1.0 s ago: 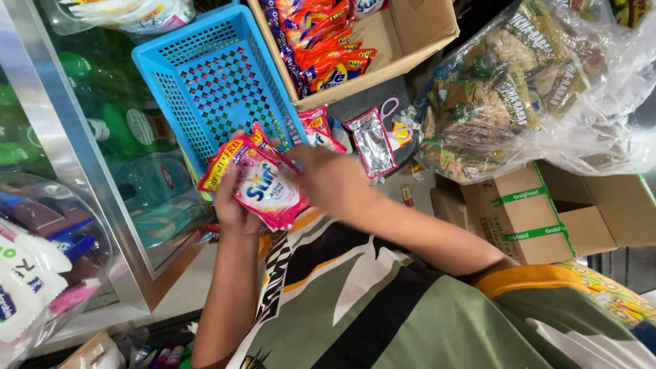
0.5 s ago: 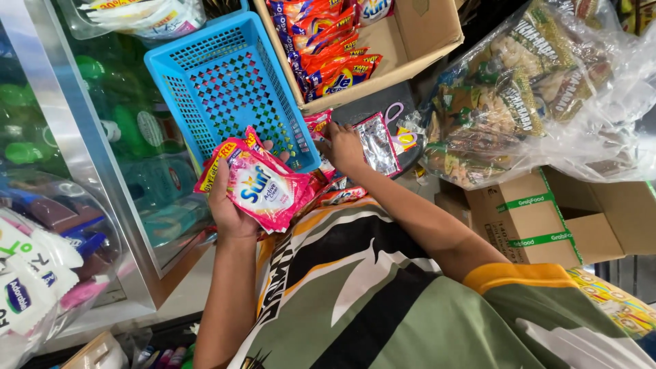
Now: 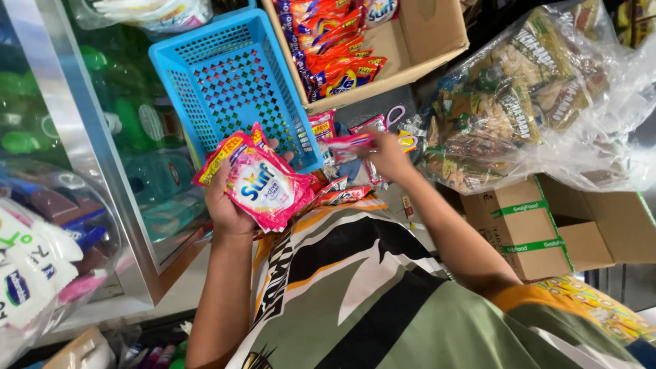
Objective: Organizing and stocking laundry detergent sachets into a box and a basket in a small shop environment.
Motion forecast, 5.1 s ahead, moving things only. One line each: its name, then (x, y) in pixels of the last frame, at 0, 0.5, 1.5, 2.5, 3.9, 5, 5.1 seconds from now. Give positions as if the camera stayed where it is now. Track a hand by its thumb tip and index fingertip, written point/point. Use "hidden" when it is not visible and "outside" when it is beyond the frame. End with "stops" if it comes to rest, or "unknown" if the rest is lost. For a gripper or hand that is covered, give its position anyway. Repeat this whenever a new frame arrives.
bunch of pink Surf sachets: (256, 182) (282, 185) outside (382, 31) stops
pink Surf sachet: (348, 142) (294, 197) hidden hidden hidden hidden hidden
small stack of pink Surf sachets: (321, 129) (321, 129) (321, 129) (325, 141) (277, 138) (255, 110) (267, 125)
pink Surf sachet: hidden hidden hidden hidden (331, 127) (281, 163) (293, 170)
left hand: (221, 160)/(249, 133) (225, 171)/(277, 131) (379, 5)/outside (326, 39)/(318, 7) (263, 145)/(262, 136) (244, 118)/(275, 115) (248, 118)/(278, 115)
right hand: (349, 150)/(356, 136) (283, 171)/(290, 139) (395, 7)/outside (325, 135)/(340, 124) (336, 132)/(342, 130) (316, 200)/(308, 187) (332, 187)/(325, 173)

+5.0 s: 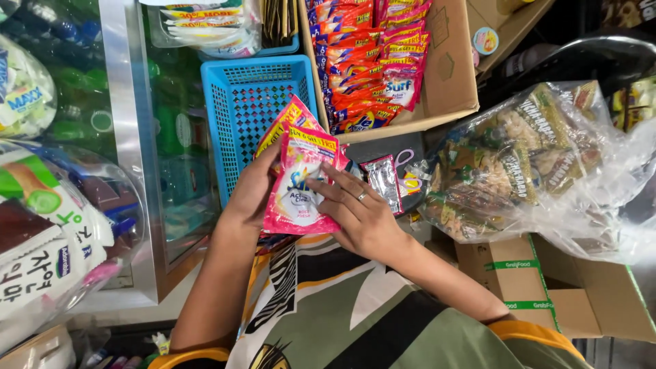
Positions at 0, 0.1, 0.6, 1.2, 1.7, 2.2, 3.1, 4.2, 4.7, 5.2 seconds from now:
small stack of pink Surf sachets: (287, 133) (297, 147) (355, 151) (356, 129) (317, 141) (317, 150) (372, 172) (373, 188) (333, 165) (266, 83)
left hand: (278, 139)/(304, 140) (281, 139)/(306, 140) (355, 177)/(358, 160) (345, 147)/(357, 132) (302, 137)/(302, 155) (298, 142)/(302, 164) (336, 146)/(376, 146) (356, 202)/(383, 172) (321, 150)/(326, 146) (253, 94)/(225, 73)
right hand: (331, 220)/(327, 206) (347, 210)/(344, 196) (357, 167)/(352, 161) (417, 143)/(405, 152) (342, 162)/(347, 153) (335, 165)/(339, 159) (388, 127)/(394, 135) (404, 175)/(394, 166) (341, 198)/(340, 150) (267, 102)/(274, 78)

